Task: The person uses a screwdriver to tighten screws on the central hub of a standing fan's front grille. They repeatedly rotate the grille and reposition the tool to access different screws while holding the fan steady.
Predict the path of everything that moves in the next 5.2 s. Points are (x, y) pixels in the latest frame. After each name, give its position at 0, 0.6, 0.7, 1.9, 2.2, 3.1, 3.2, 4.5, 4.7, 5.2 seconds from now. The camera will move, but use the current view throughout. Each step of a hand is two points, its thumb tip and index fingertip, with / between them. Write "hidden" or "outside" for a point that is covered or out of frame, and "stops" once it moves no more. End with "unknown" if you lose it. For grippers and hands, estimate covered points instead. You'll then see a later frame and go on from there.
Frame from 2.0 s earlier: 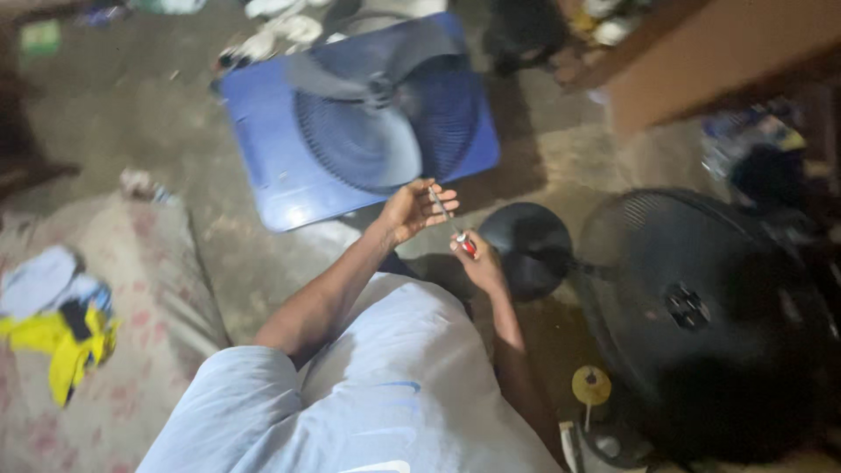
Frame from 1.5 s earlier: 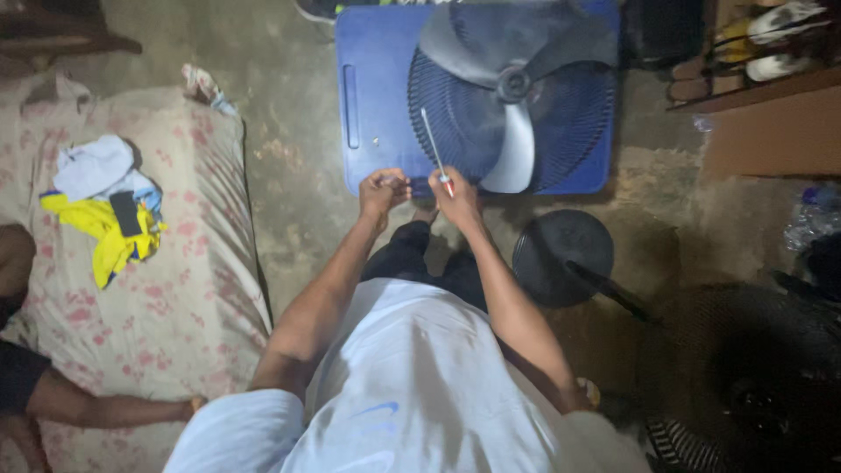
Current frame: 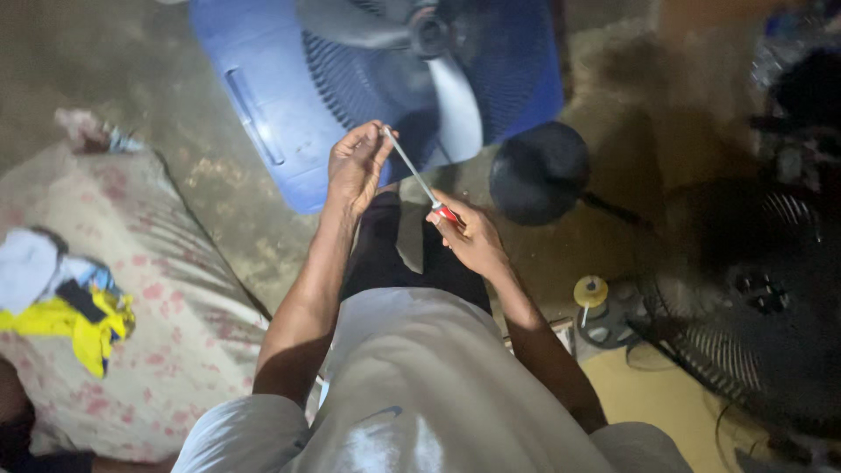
red-handled screwdriver: (432, 198) (494, 278) (515, 296) (696, 395) (732, 402) (787, 379) (787, 377) (796, 348) (784, 317) (794, 320)
black standing fan without blades: (762, 290) (762, 290) (762, 290) (762, 290) (762, 290) outside outside outside outside outside
small metal screw: (385, 127) (454, 191) (481, 202) (736, 307) (837, 357) outside outside outside outside hidden
left hand: (369, 132)/(377, 127) (450, 186)/(457, 180) (477, 198)/(485, 191) (739, 306)/(748, 293) (781, 323)/(782, 320) (799, 315)/(808, 321) (804, 317)/(806, 318) (829, 292)/(805, 286) (815, 302)/(785, 305) (797, 326)/(773, 319)
right hand: (437, 220)/(433, 190) (493, 296)/(498, 265) (511, 311)/(519, 281) (670, 410)/(690, 403) (706, 410)/(720, 404) (776, 382)/(761, 373) (778, 380)/(763, 371) (794, 361)/(784, 342) (769, 336)/(759, 317) (776, 337)/(768, 325)

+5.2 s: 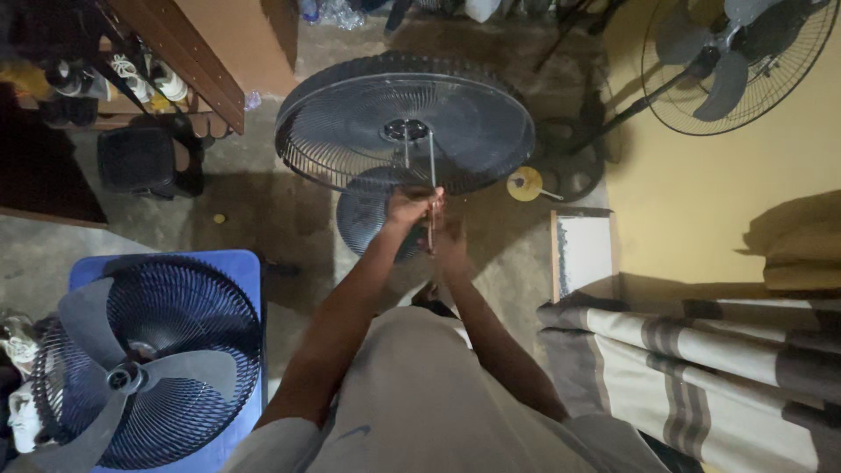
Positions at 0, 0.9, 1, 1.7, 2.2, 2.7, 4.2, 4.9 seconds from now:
right hand: (435, 216)/(434, 214) (435, 215)/(427, 223) (435, 213)/(421, 221) (438, 207)/(425, 217) (427, 220)/(437, 212) (429, 221)/(425, 215) (434, 206)/(419, 212) (431, 204)/(409, 212)

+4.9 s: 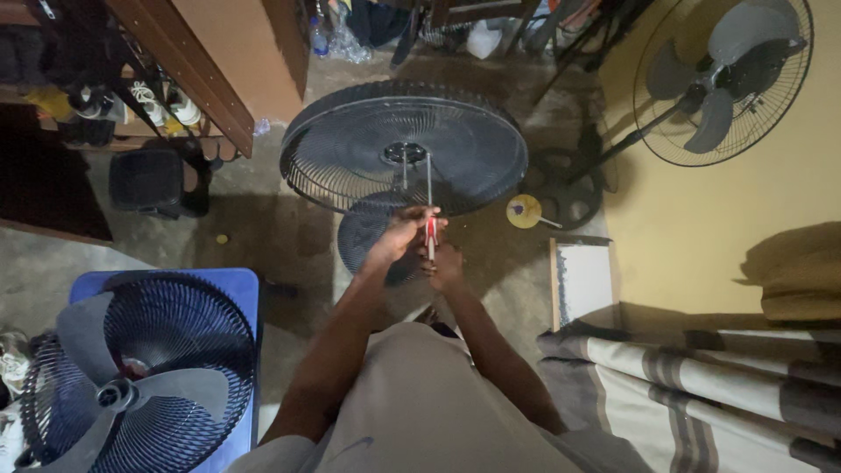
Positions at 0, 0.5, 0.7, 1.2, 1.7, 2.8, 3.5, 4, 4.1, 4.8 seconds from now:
red-handled screwdriver: (430, 212) (431, 210) (430, 210) (430, 212) (430, 215) (432, 227) (440, 241) (443, 231) stops
black standing fan without blades: (405, 154) (405, 154) (405, 154) (405, 154) (405, 154) (405, 154) (417, 164) stops
left hand: (434, 213)/(437, 214) (433, 213)/(439, 208) (431, 214)/(437, 209) (431, 216)/(433, 205) (434, 225)/(436, 215) (429, 228)/(434, 224) (412, 202)/(422, 211) (417, 199)/(426, 205) stops
right hand: (433, 222)/(412, 229) (444, 217)/(428, 220) (433, 223)/(433, 227) (438, 224)/(426, 223) (427, 232)/(423, 233) (433, 245)/(426, 251) (442, 253)/(435, 266) (444, 246)/(438, 251) (445, 245)/(438, 254) (444, 239)/(439, 243)

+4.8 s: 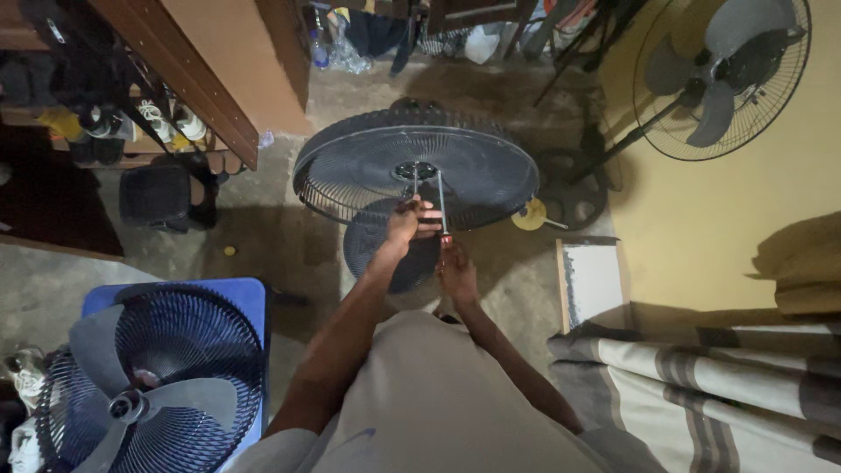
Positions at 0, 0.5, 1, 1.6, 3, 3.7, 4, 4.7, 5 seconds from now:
black standing fan without blades: (415, 171) (418, 165) (404, 167) (407, 164) (406, 157) (409, 156) (410, 157) (406, 164) (412, 165)
left hand: (416, 196)/(430, 205) (419, 189)/(430, 204) (408, 189)/(417, 204) (410, 187)/(424, 199) (413, 189)/(421, 196) (416, 189)/(423, 195) (418, 188)/(424, 198) (413, 194)/(410, 198) (420, 200)/(422, 208)
right hand: (445, 241)/(440, 246) (442, 237)/(444, 237) (443, 236)/(449, 237) (449, 233)/(454, 228) (450, 228)/(453, 228) (444, 230)/(448, 227) (443, 226)/(449, 225) (441, 230)/(440, 230) (432, 248)/(434, 246)

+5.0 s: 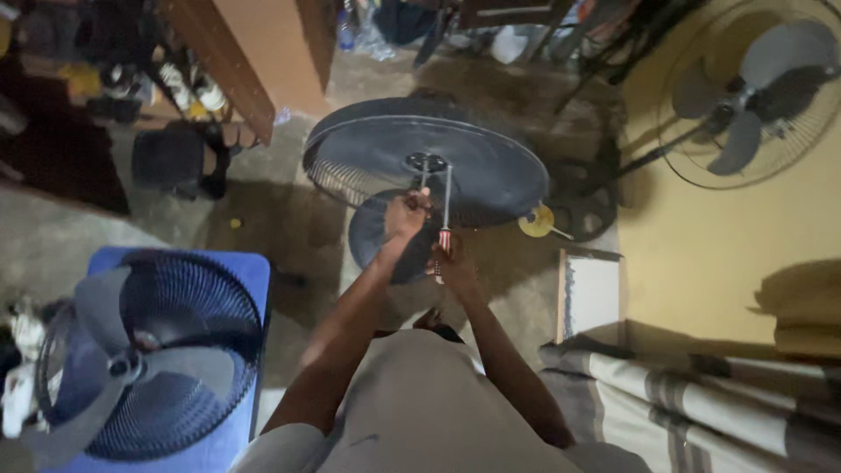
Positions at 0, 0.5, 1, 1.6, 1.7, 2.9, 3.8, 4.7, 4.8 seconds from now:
red-handled screwdriver: (445, 226) (407, 256) (385, 202) (378, 128) (374, 121) (415, 206) (411, 259) (417, 202) (423, 206)
black standing fan without blades: (426, 163) (690, 248) stops
small metal screw: hidden hidden hidden hidden hidden (347, 146) (363, 205) (411, 138) (418, 144)
left hand: (428, 196)/(429, 204) (404, 244)/(404, 231) (359, 221)/(361, 222) (348, 151)/(350, 150) (342, 142)/(339, 138) (339, 149)/(342, 139) (363, 212)/(362, 188) (328, 121)/(301, 93) (348, 119)/(326, 85)
right hand: (434, 245)/(437, 243) (398, 278)/(400, 271) (383, 217)/(385, 209) (379, 147)/(383, 130) (377, 138)/(379, 119) (428, 222)/(421, 201) (419, 276)/(416, 262) (411, 211)/(416, 203) (414, 213)/(420, 207)

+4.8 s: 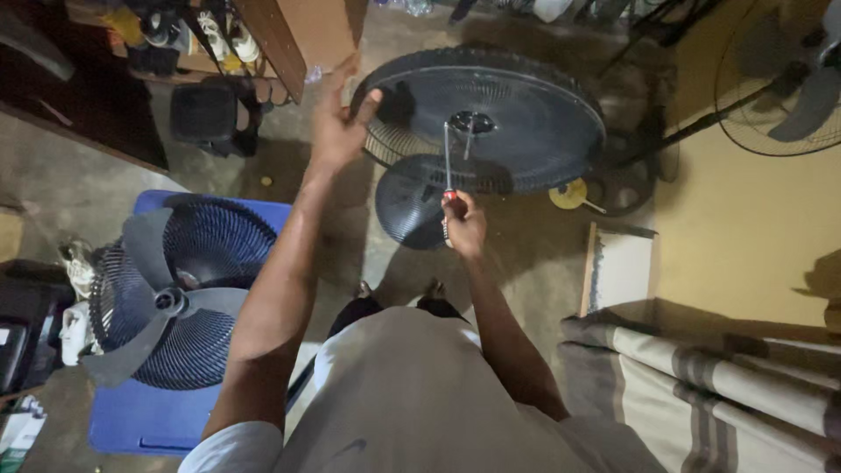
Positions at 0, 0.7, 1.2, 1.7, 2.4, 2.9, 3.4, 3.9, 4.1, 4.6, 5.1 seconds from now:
red-handled screwdriver: (449, 188) (451, 190) (444, 190) (440, 186) (414, 178) (417, 177) (433, 180) (441, 178) (444, 186) (442, 193) (451, 213)
left hand: (375, 95)/(353, 60) (397, 103)/(394, 78) (388, 104)/(389, 84) (396, 189)/(398, 180) (404, 227)/(396, 217) (403, 223)/(392, 211) (431, 229)/(425, 219) (417, 186)/(417, 193) (430, 134)/(435, 144) (438, 121)/(446, 129) (437, 102)/(448, 112)
right hand: (440, 196)/(446, 190) (444, 190)/(447, 184) (439, 191)/(437, 189) (446, 190)/(431, 189) (407, 184)/(408, 186) (408, 177)/(400, 173) (418, 180)/(417, 182) (431, 184)/(430, 190) (432, 194)/(431, 200) (437, 209)/(441, 211) (448, 232)/(454, 225)

